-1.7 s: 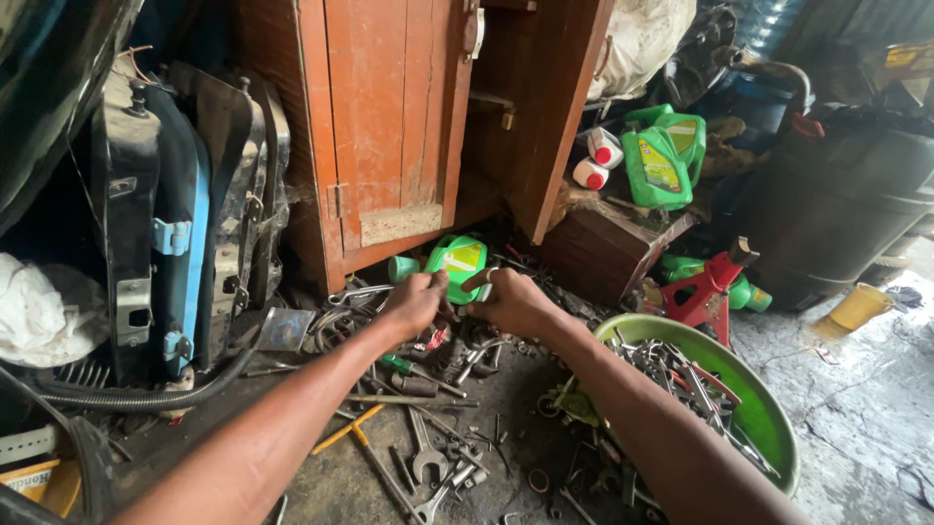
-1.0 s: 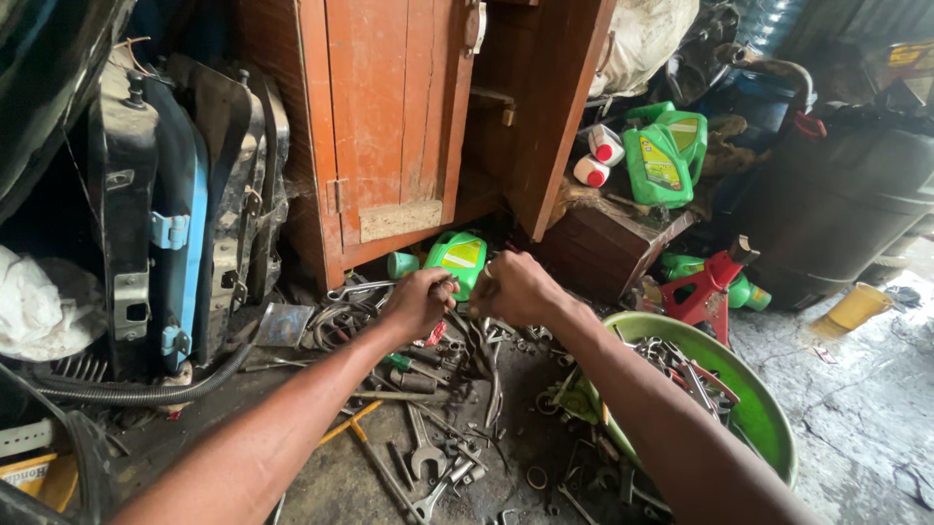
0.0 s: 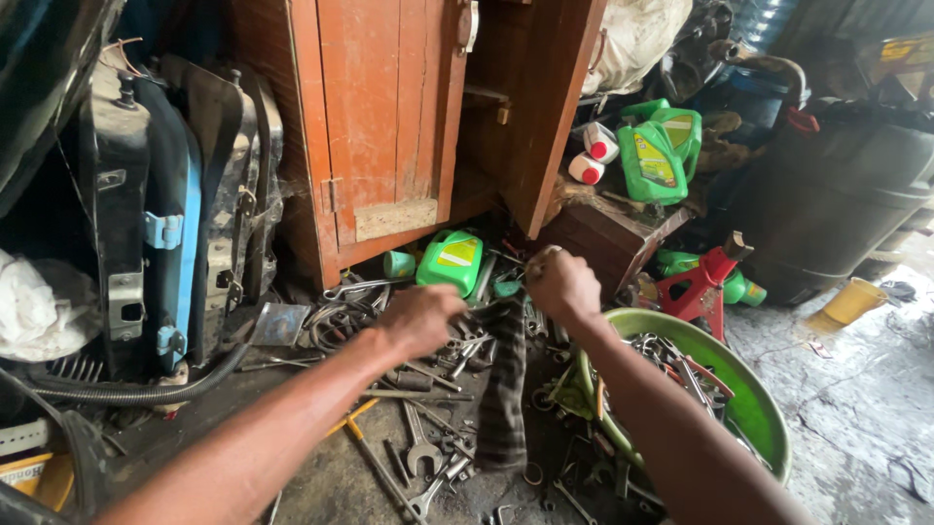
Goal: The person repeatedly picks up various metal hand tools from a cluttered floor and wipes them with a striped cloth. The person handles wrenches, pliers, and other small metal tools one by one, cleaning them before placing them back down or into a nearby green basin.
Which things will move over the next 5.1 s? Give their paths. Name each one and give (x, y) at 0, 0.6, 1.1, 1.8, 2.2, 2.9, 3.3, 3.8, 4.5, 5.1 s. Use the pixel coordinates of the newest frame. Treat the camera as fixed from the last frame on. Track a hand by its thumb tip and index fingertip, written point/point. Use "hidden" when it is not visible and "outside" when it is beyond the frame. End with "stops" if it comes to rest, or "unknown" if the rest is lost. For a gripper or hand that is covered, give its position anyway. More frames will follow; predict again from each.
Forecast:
dark striped cloth: (504, 382) (429, 364) (476, 359) (466, 346) (444, 377) (472, 430) (487, 427) (489, 412) (492, 348) (436, 353)
small metal wrench: (522, 277) (455, 295) (469, 295) (474, 291) (533, 301) hidden hidden hidden hidden hidden
slim combination wrench: hidden hidden hidden hidden hidden hidden (559, 464) (556, 463) (528, 391) (527, 312)
left hand: (442, 311)/(455, 317) (431, 279)/(437, 280) (448, 290)/(455, 289) (463, 304)/(470, 300) (478, 316)/(470, 304) (476, 353)/(475, 361) (457, 447)/(460, 421) (482, 436)/(467, 425) (460, 322)/(464, 331) (449, 297)/(476, 297)
right hand: (526, 276)/(532, 276) (466, 301)/(464, 290) (473, 294)/(469, 287) (485, 285)/(479, 288) (536, 332)/(536, 307) (605, 355)/(607, 350) (529, 404)/(528, 396) (548, 426)/(553, 425) (531, 371)/(531, 365) (537, 287)/(534, 269)

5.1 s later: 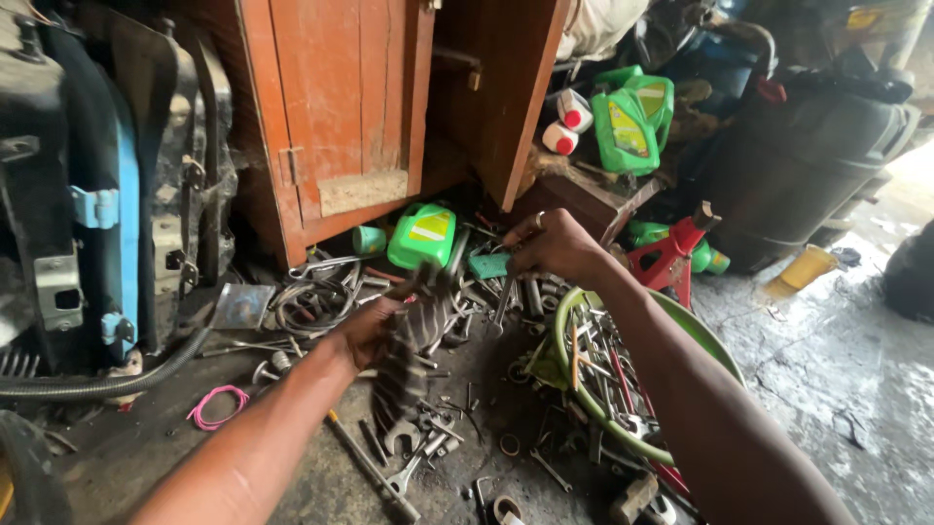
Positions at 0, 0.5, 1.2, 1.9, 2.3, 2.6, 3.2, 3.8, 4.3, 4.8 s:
dark striped cloth: (410, 343) (439, 349) (421, 322) (405, 284) (397, 257) (418, 255) (402, 243) (434, 250) (444, 284) (437, 261)
slim combination wrench: (505, 296) (471, 294) (434, 278) hidden hidden hidden hidden (450, 228) (471, 236) (489, 219)
left hand: (423, 281)/(451, 280) (434, 316)/(432, 320) (414, 254)/(428, 266) (375, 240)/(389, 240) (375, 231)/(392, 230) (412, 235)/(427, 237) (405, 235)/(407, 226) (423, 261)/(422, 255) (433, 274)/(445, 267) (435, 251)/(442, 261)
right hand: (515, 268)/(511, 249) (484, 259)/(479, 234) (436, 272)/(442, 286) (427, 268)/(422, 278) (401, 277)/(417, 290) (419, 272)/(426, 296) (407, 290)/(410, 292) (418, 285)/(421, 289) (480, 226)/(475, 236) (514, 207)/(508, 214)

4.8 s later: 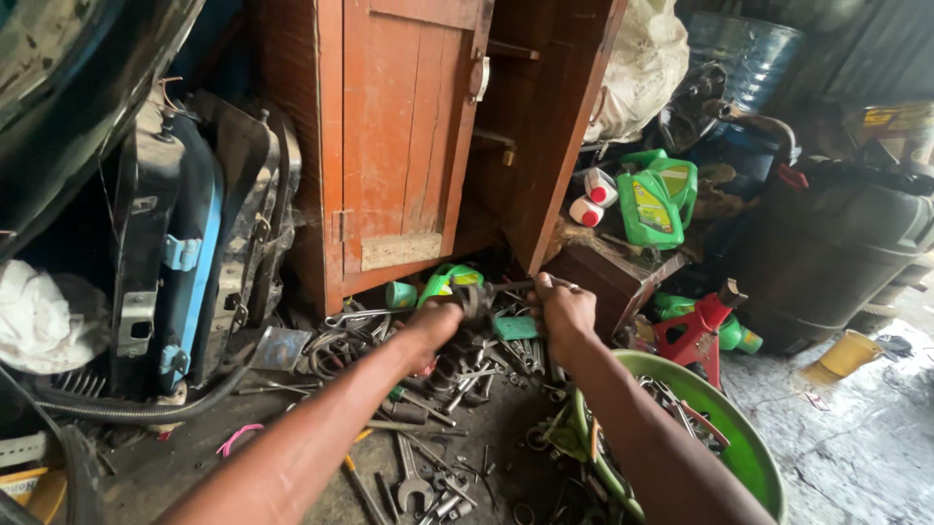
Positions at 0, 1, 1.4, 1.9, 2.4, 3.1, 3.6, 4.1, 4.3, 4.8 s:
dark striped cloth: (467, 321) (432, 309) (473, 312) (473, 332) (437, 341) (455, 430) (452, 441) (437, 434) (418, 431) (352, 389)
slim combination wrench: (517, 286) (506, 307) (492, 317) hidden hidden hidden hidden hidden hidden hidden
left hand: (465, 311)/(471, 320) (426, 279)/(440, 288) (454, 313)/(464, 289) (466, 324)/(472, 311) (432, 303)/(450, 313) (446, 396)/(452, 409) (445, 416)/(452, 428) (425, 413)/(432, 420) (416, 407)/(424, 418) (349, 364)/(360, 371)
right hand: (540, 275)/(534, 281) (516, 274)/(510, 292) (479, 344)/(492, 288) (484, 346)/(502, 348) (637, 373)/(637, 369) (567, 481)/(569, 476) (567, 501)/(571, 511) (499, 492)/(518, 478) (423, 455)/(424, 448) (502, 436)/(495, 430)

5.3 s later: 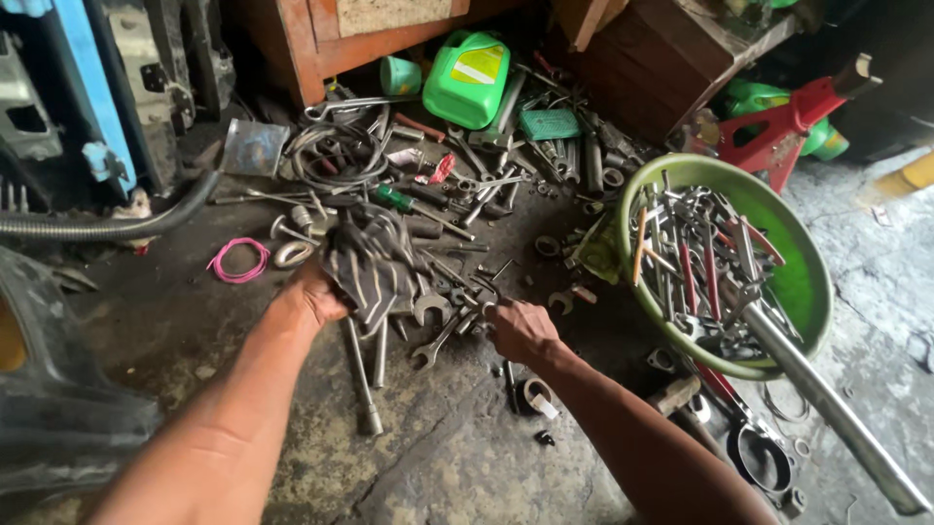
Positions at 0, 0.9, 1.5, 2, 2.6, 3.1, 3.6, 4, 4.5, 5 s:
dark striped cloth: (372, 265) (414, 277) (440, 302) (431, 283) (446, 270) (449, 273) (439, 270) (456, 275) (477, 247) (454, 322)
small metal socket: hidden (481, 251) (466, 260) (464, 245) (475, 242) (485, 240) (463, 239) (471, 231) hidden hidden
left hand: (359, 233)/(368, 240) (381, 255)/(399, 252) (429, 252)/(439, 262) (422, 247)/(441, 249) (432, 248)/(442, 235) (441, 259)/(451, 244) (441, 256)/(453, 244) (440, 239)/(452, 242) (473, 235)/(472, 229) (466, 231)/(474, 253)
right hand: (494, 333)/(493, 320) (486, 260)/(485, 263) (449, 261)/(441, 273) (459, 249)/(454, 265) (465, 234)/(478, 239) (484, 238)/(479, 235) (462, 240)/(463, 240) (469, 221)/(469, 233) (494, 215)/(477, 234) (479, 229)/(489, 234)

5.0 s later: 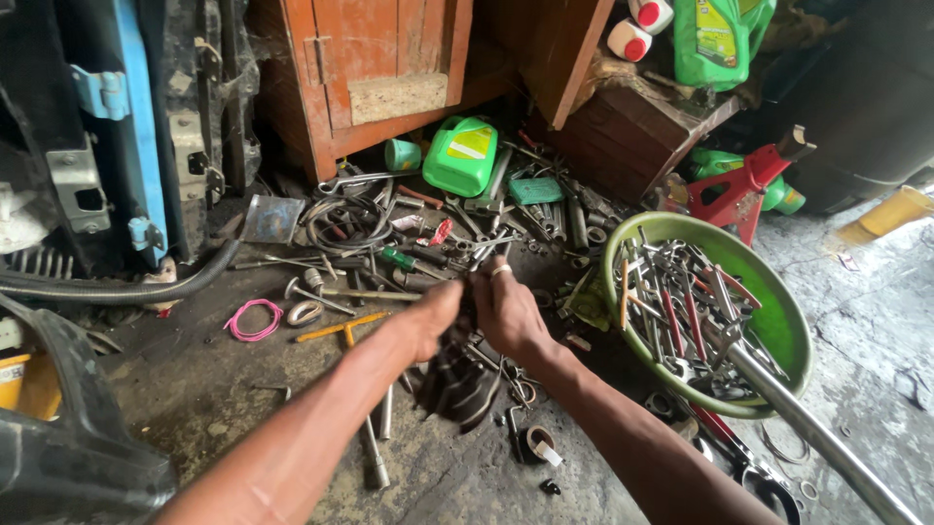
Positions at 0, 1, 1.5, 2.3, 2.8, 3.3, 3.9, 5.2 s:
dark striped cloth: (460, 372) (482, 369) (476, 360) (463, 361) (470, 327) (479, 341) (484, 338) (400, 312)
small metal socket: hidden hidden hidden hidden (502, 275) (521, 286) (538, 306) hidden
left hand: (466, 286)/(475, 306) (475, 277)/(489, 298) (492, 287)/(497, 294) (484, 283)/(493, 297) (466, 293)/(481, 303) (464, 265)/(486, 294) (498, 274)/(509, 302) (373, 294)/(387, 292)
right hand: (479, 283)/(487, 288) (491, 256)/(498, 260) (504, 250)/(508, 261) (498, 269)/(504, 268) (506, 263)/(490, 273) (532, 267)/(515, 273) (547, 280)/(530, 310) (506, 285)/(508, 283)

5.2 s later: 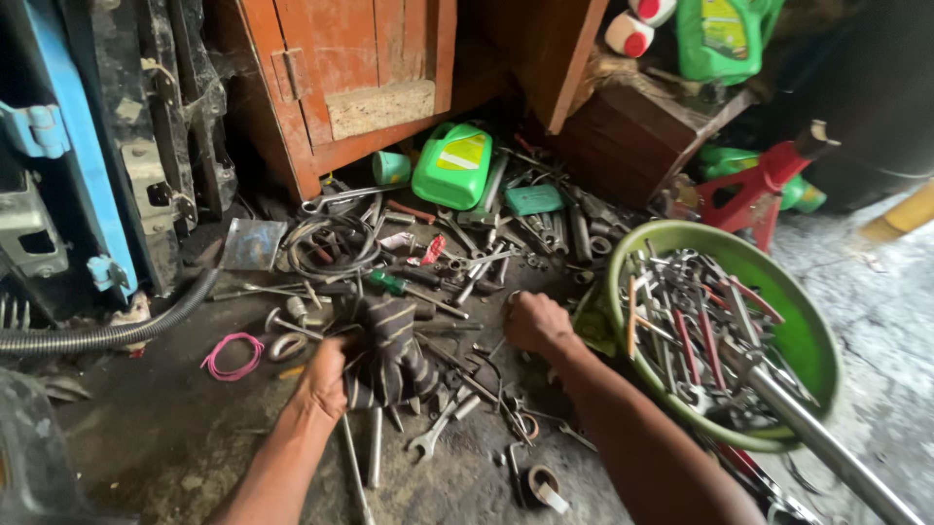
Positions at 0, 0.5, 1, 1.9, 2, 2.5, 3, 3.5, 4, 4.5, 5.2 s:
dark striped cloth: (390, 350) (384, 342) (370, 341) (392, 335) (383, 327) (416, 323) (405, 316) (400, 337) (394, 355) (438, 368) (460, 378)
green-handled screwdriver: (403, 287) (403, 287) (412, 280) (339, 272) (333, 271) (376, 248) (351, 260) (342, 256) (354, 250) (471, 276) (525, 265)
left hand: (359, 330)/(374, 328) (372, 319)/(391, 324) (358, 317)/(376, 324) (367, 299)/(377, 295) (357, 293)/(369, 288) (403, 294)/(424, 317) (388, 290)/(415, 308) (375, 285)/(401, 310) (363, 289)/(382, 311) (427, 339)/(434, 353) (452, 324)/(440, 343)
right hand: (506, 315)/(509, 313) (462, 313)/(460, 311) (442, 300)/(446, 308) (427, 357)/(415, 352) (411, 379)/(404, 357) (417, 332)/(417, 322) (402, 349)/(412, 336) (427, 364)/(417, 356) (409, 357)/(414, 355) (454, 298)/(446, 315) (516, 269)/(498, 275)

